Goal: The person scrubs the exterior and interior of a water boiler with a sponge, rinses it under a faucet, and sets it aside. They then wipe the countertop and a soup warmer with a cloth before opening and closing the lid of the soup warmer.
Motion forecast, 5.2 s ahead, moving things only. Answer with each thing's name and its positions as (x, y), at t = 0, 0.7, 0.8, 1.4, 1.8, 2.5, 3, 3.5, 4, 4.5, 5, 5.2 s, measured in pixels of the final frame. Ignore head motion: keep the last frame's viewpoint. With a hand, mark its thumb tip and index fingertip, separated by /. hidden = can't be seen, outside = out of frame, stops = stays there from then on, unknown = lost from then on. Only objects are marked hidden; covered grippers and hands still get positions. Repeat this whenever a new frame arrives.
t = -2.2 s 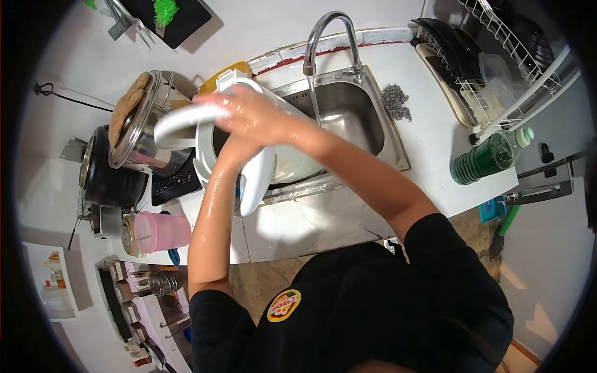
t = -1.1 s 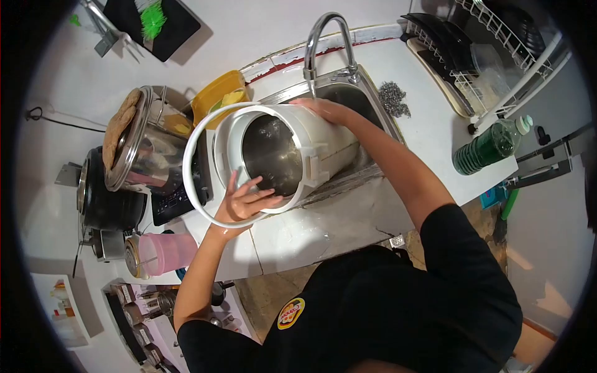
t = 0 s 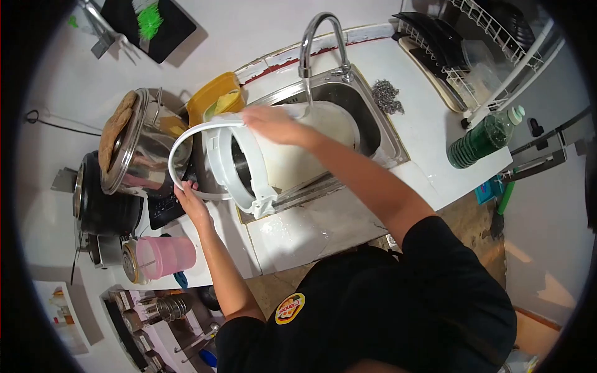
white water boiler: (285, 157) (276, 149) (269, 150) (275, 139) (387, 171) (409, 176) (406, 184) (395, 191) (396, 195) (375, 161) (335, 105) (315, 97)
left hand: (186, 181)/(180, 177) (270, 153)/(261, 150) (257, 140)/(247, 137) (177, 146)/(187, 134) (309, 193)/(332, 166) (322, 162)/(336, 152) (324, 161)/(325, 139) (296, 171)/(298, 152) (292, 176)/(296, 155) (280, 91)/(287, 78) (266, 25)/(268, 12) (276, 33)/(281, 16)
right hand: (247, 120)/(243, 118) (337, 106)/(334, 118) (333, 102)/(327, 116) (388, 104)/(374, 114) (494, 193)/(489, 193) (483, 211)/(468, 198) (493, 229)/(478, 213) (501, 236)/(487, 218) (499, 234)/(487, 216) (466, 219)/(451, 200) (416, 171)/(396, 155) (402, 162)/(373, 152)

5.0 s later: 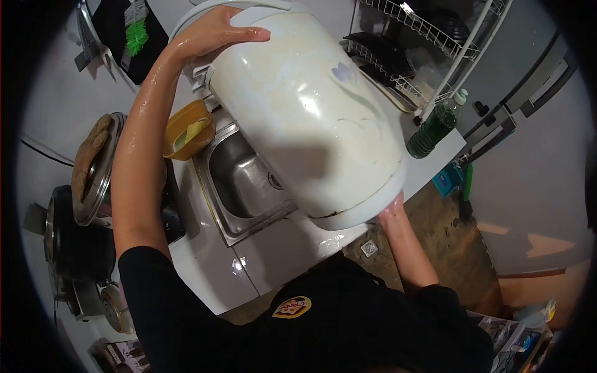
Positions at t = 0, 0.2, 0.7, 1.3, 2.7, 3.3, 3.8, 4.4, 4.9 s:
white water boiler: (308, 117) (287, 113) (254, 120) (267, 138) (277, 135) stops
pink plastic pitcher: (150, 293) (150, 293) (150, 293) (150, 293) (150, 293) (150, 293) (158, 293) (366, 148) (388, 116)
left hand: (269, 39)/(261, 32) (273, 47)/(269, 36) (249, 76)/(248, 54) (285, 154)/(276, 148) (249, 172)/(216, 137) (132, 333)/(136, 333) (142, 311)/(140, 302) (353, 152)/(349, 135) (405, 161)/(396, 146)
right hand: (388, 158)/(367, 150) (372, 157)/(346, 153) (296, 153)/(280, 151) (316, 131)/(303, 132) (317, 99)/(325, 82) (342, 108)/(353, 94) (359, 147)/(360, 136) (457, 185)/(457, 182) (460, 168)/(458, 162)

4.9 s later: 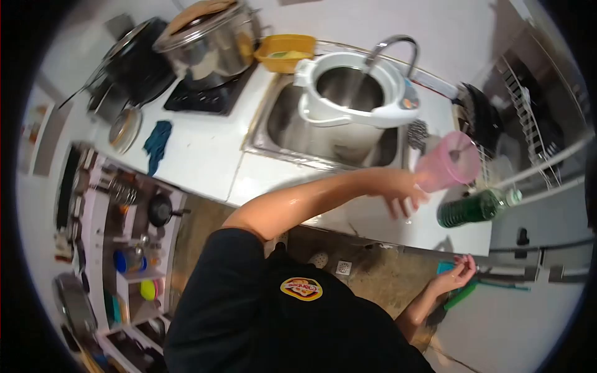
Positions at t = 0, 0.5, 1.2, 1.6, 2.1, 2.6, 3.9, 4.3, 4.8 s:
dark teal cloth: (157, 145) (156, 143) (255, 144) (148, 145) (156, 106) (191, 64) (162, 166) (110, 176) (108, 144)
round metal-faced boiler lid: (125, 130) (125, 130) (125, 130) (125, 130) (125, 130) (125, 130) (125, 130) (125, 130) (141, 133)
left hand: (423, 197)/(428, 185) (146, 134)/(150, 129) (275, 135)/(277, 134) (155, 139)/(151, 127) (169, 100)/(174, 90) (203, 60)/(204, 56) (179, 180)/(179, 174) (110, 168)/(111, 164) (110, 143)/(110, 137)
right hand: (464, 261)/(467, 255) (408, 185)/(411, 180) (305, 182)/(308, 176) (341, 174)/(342, 168) (275, 136)/(276, 132) (225, 159)/(226, 153) (214, 203)/(217, 199) (141, 163)/(145, 160) (131, 139)/(132, 138)

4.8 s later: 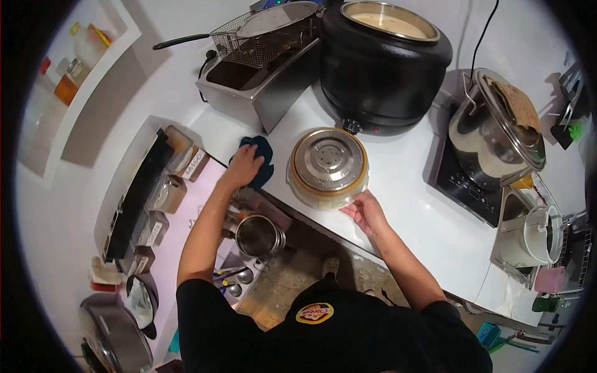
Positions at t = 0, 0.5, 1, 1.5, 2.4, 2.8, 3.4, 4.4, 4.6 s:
dark teal cloth: (255, 161) (231, 145) (291, 152) (321, 175) (457, 213) (522, 294) (521, 298) (522, 305) (534, 301)
round metal-faced boiler lid: (327, 168) (359, 192) (373, 202) (460, 241) stops
green dish soap bottle: (546, 304) (546, 304) (546, 304) (546, 304) (546, 304) (546, 304) (549, 313) (550, 323) (552, 315)
left hand: (262, 161)/(254, 146) (239, 139)/(222, 131) (306, 154)/(300, 130) (351, 189)/(355, 169) (510, 223)/(506, 214) (538, 301)/(541, 303) (528, 318)/(536, 308) (533, 312)/(534, 314) (547, 302)/(549, 302)
right hand: (356, 195)/(350, 190) (397, 215)/(400, 204) (408, 237)/(405, 231) (455, 296)/(454, 289) (483, 341)/(483, 336) (525, 327)/(528, 327) unknown

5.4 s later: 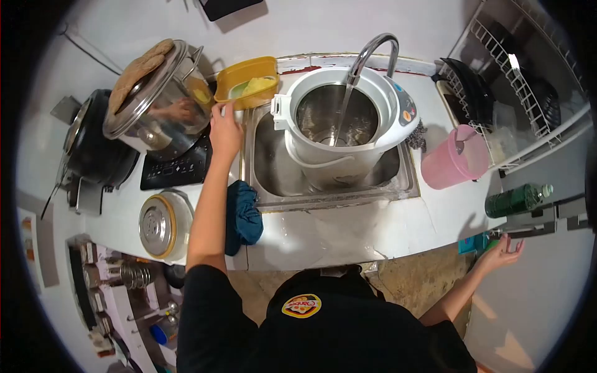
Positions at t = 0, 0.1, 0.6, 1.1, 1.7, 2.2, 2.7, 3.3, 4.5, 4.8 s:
dark teal cloth: (243, 216) (243, 216) (243, 216) (243, 216) (243, 148) (263, 95) (236, 175) (190, 304) (130, 235) (108, 235)
yellow tub with sponge: (246, 82) (247, 82) (300, 64) (307, 66) stops
left hand: (235, 124)/(234, 103) (240, 109)/(241, 94) (299, 88)/(298, 86) (259, 109)/(258, 108) (259, 146)/(240, 126) (278, 90)/(268, 78) (244, 183)/(239, 165) (172, 305)/(170, 298) (136, 232)/(131, 225) (106, 226)/(102, 226)
right hand: (508, 234)/(523, 239) (505, 247)/(521, 250) (503, 300)/(514, 305) (511, 250)/(520, 247) (495, 193)/(509, 187) (498, 239)/(510, 233) (477, 203)/(487, 193) (420, 205)/(420, 190) (201, 173)/(201, 162) (183, 163)/(184, 152)

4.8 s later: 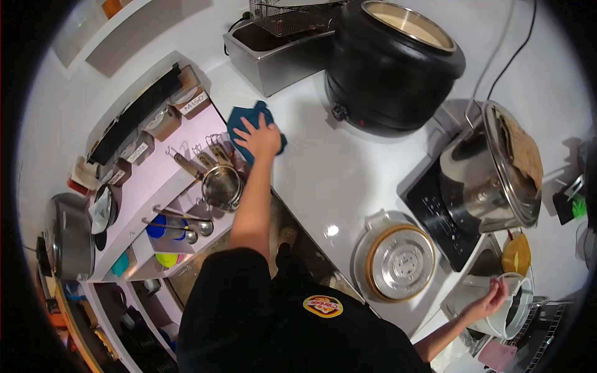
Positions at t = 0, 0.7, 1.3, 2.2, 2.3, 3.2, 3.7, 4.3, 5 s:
dark teal cloth: (255, 131) (216, 77) (265, 128) (374, 187) (409, 194) (454, 372) outside outside hidden
left hand: (271, 125)/(261, 114) (224, 73)/(219, 67) (288, 121)/(279, 109) (373, 160)/(377, 150) (402, 169)/(407, 150) outside outside outside (408, 315)/(407, 310)
right hand: (497, 286)/(502, 279) (462, 302)/(468, 297) outside outside outside outside outside (404, 371)/(401, 368) (417, 353)/(416, 348)

